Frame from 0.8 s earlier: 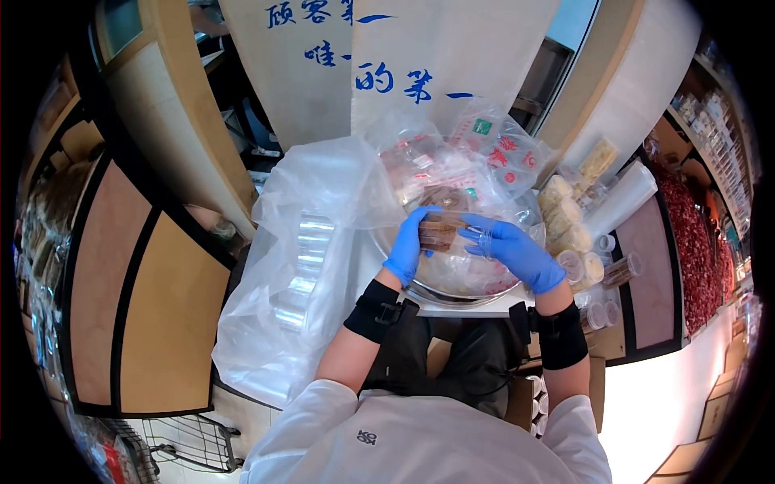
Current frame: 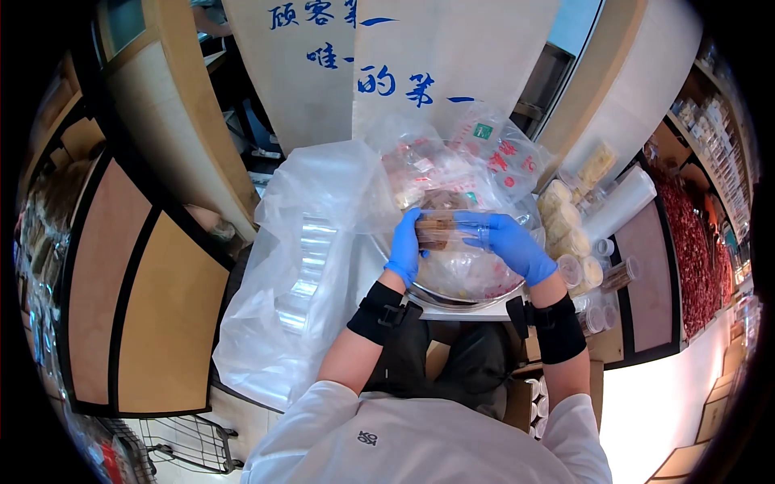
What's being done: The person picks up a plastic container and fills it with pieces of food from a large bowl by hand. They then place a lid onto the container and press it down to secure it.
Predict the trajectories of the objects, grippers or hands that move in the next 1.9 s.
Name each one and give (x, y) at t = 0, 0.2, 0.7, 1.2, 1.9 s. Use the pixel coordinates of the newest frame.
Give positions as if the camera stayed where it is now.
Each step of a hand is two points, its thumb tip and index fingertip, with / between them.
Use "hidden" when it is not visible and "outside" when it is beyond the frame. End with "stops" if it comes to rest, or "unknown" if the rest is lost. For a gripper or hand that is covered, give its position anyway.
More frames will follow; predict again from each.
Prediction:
clear plastic jar with brown food sticks: (452, 230) (453, 237) (445, 223) (448, 233) (437, 249)
right hand: (469, 231)/(456, 215) (472, 245)/(456, 217) (514, 224)/(501, 219) (445, 264)/(440, 254) (431, 249)/(421, 235)

